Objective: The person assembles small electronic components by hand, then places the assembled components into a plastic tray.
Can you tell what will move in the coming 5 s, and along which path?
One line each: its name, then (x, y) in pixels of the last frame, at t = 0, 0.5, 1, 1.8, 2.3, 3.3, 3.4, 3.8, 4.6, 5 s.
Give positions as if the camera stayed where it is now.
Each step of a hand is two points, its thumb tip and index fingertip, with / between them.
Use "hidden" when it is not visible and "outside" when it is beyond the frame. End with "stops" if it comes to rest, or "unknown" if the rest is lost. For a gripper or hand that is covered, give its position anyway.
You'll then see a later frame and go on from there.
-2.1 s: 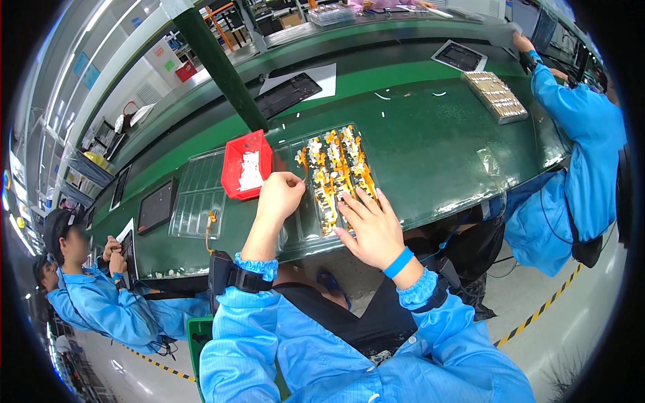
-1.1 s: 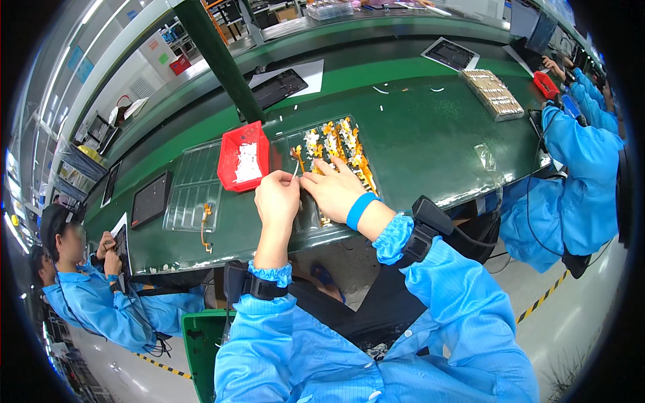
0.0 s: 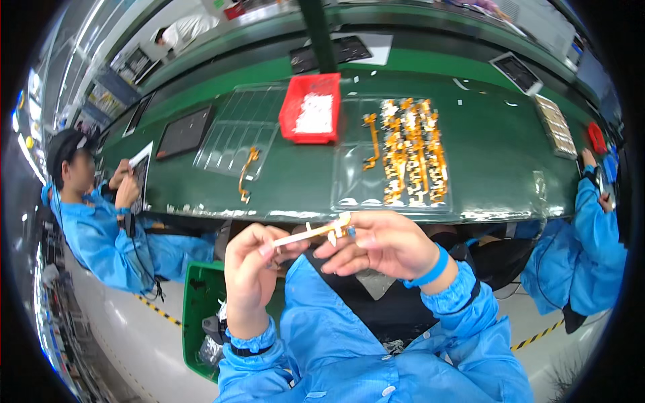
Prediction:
orange flex cable: (312, 233) (259, 318) (274, 320) (274, 304) (276, 310) (271, 313) (272, 311) (297, 320) (296, 307) (300, 316)
left hand: (268, 243)/(276, 249) (244, 328)/(246, 325) (275, 317)/(271, 314) (218, 326)/(214, 319) (279, 319)/(273, 318) (238, 323)/(231, 316) (244, 325)/(231, 313) (283, 324)/(290, 327) (290, 313)/(281, 302) (290, 318)/(289, 314)
right hand: (360, 236)/(326, 226) (270, 303)/(261, 294) (271, 311)/(262, 303) (275, 293)/(271, 290) (277, 298)/(272, 296) (273, 303)/(264, 302) (273, 302)/(265, 302) (293, 305)/(289, 309) (305, 310)/(298, 307) (311, 319)/(303, 315)

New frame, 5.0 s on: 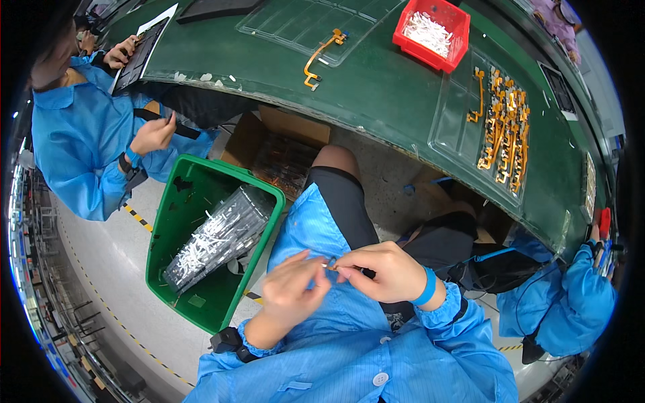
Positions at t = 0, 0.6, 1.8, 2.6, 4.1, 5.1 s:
orange flex cable: (333, 267) (333, 284) (333, 270) (318, 265) (352, 258) (364, 249)
left hand: (316, 265)/(317, 260) (294, 275)/(295, 255) (321, 275)/(328, 264) (201, 277)/(188, 263) (338, 261)/(339, 266) (332, 256)/(334, 253)
right hand: (348, 275)/(340, 268) (366, 294)/(359, 289) (343, 277)/(338, 277) (328, 272)/(319, 270) (352, 268)/(342, 269) (361, 266)/(352, 260)

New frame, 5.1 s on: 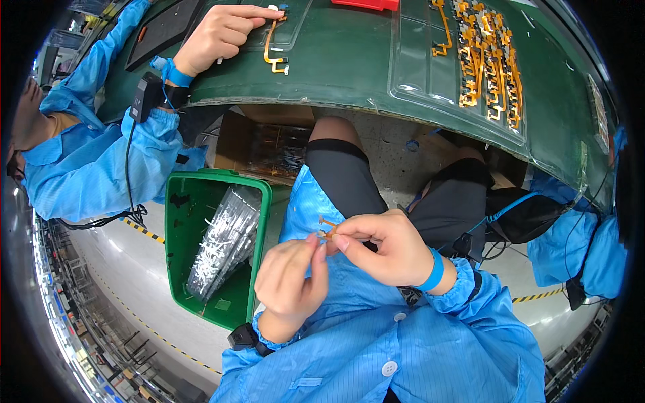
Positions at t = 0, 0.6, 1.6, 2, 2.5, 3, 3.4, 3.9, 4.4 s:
orange flex cable: (329, 232) (325, 240) (337, 176) (267, 83) (266, 30) stops
orange flex cable: (446, 27) (446, 27) (446, 27) (446, 27) (446, 27) (446, 27) (433, 31) (419, 1) (361, 218)
left hand: (311, 241)/(310, 239) (319, 245)/(319, 241) (306, 187)/(318, 168) (265, 63)/(276, 64) (269, 19)/(271, 16) (320, 6)/outside (432, 62)/(429, 54) (397, 4)/(407, 7) (286, 237)/(312, 235)
right hand: (343, 247)/(333, 242) (344, 255)/(333, 244) (368, 181)/(351, 180) (349, 189)/(330, 162) (358, 196)/(345, 193) (470, 145)/(470, 132) (457, 111)/(468, 81) (493, 114)/(496, 90) (405, 192)/(374, 198)

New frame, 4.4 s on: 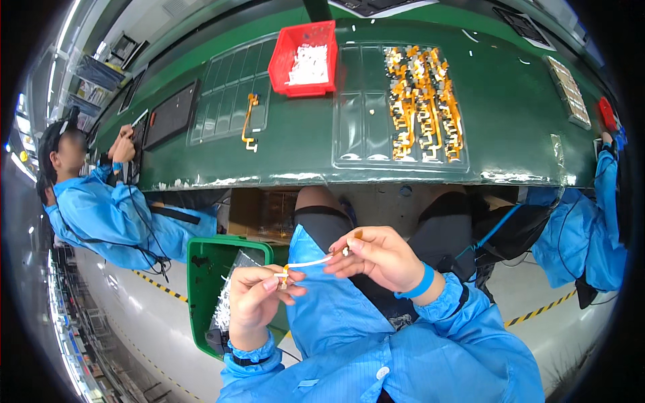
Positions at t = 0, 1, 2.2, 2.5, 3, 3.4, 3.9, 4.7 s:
orange flex cable: (312, 263) (332, 284) (318, 277) (319, 279) (319, 284) (314, 279) (329, 290) (322, 280)
left hand: (267, 280)/(286, 278) (330, 283)/(326, 281) (324, 285)/(321, 288) (322, 287)/(320, 289) (316, 288)/(310, 286) (248, 307)/(231, 290) (314, 288)/(319, 294) (320, 284)/(318, 277)
right hand: (353, 241)/(332, 248) (343, 281)/(339, 269) (327, 264)/(321, 259) (328, 266)/(323, 263) (326, 275)/(322, 269) (327, 266)/(319, 263) (345, 277)/(336, 273) (339, 286)/(327, 273)

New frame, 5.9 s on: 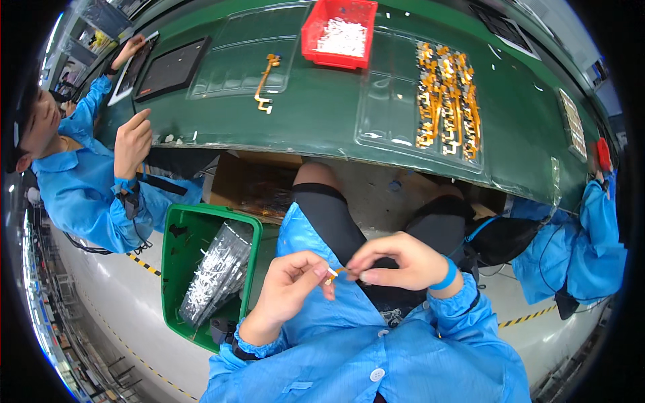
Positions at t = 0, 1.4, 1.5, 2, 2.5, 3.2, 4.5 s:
orange flex cable: (339, 271) (331, 232) (329, 221) (330, 210) (261, 93) (262, 90) (268, 84)
left hand: (322, 266)/(330, 273) (226, 282)/(211, 266) (280, 286)/(292, 282) (288, 213)/(305, 202) (265, 83)/(268, 85) (269, 68)/(269, 67) (416, 97)/(412, 103)
right hand: (364, 273)/(352, 266) (347, 235)/(336, 238) (342, 228)/(331, 226) (359, 223)/(358, 212) (343, 235)/(338, 225) (366, 229)/(360, 221) (435, 158)/(433, 133)

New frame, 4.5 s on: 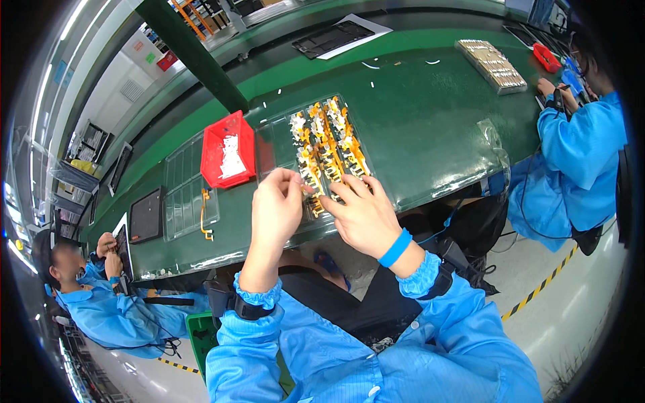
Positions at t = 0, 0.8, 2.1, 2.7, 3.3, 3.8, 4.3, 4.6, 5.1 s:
orange flex cable: (306, 187) (291, 277) (296, 323) (286, 316) (292, 326) (290, 325) (290, 325) (287, 325) (316, 332)
left hand: (296, 178)/(299, 183) (249, 285)/(265, 288) (297, 327)/(289, 323) (223, 368)/(217, 362) (299, 333)/(290, 335) (295, 332)/(288, 332) (229, 341)/(228, 339) (244, 361)/(228, 348) (304, 333)/(310, 336)
right hand: (340, 215)/(326, 197) (327, 253)/(300, 260) (299, 314)/(288, 306) (289, 304)/(287, 296) (289, 315)/(286, 307) (292, 316)/(289, 309) (291, 314)/(288, 307) (285, 309)/(279, 308) (317, 323)/(312, 320)

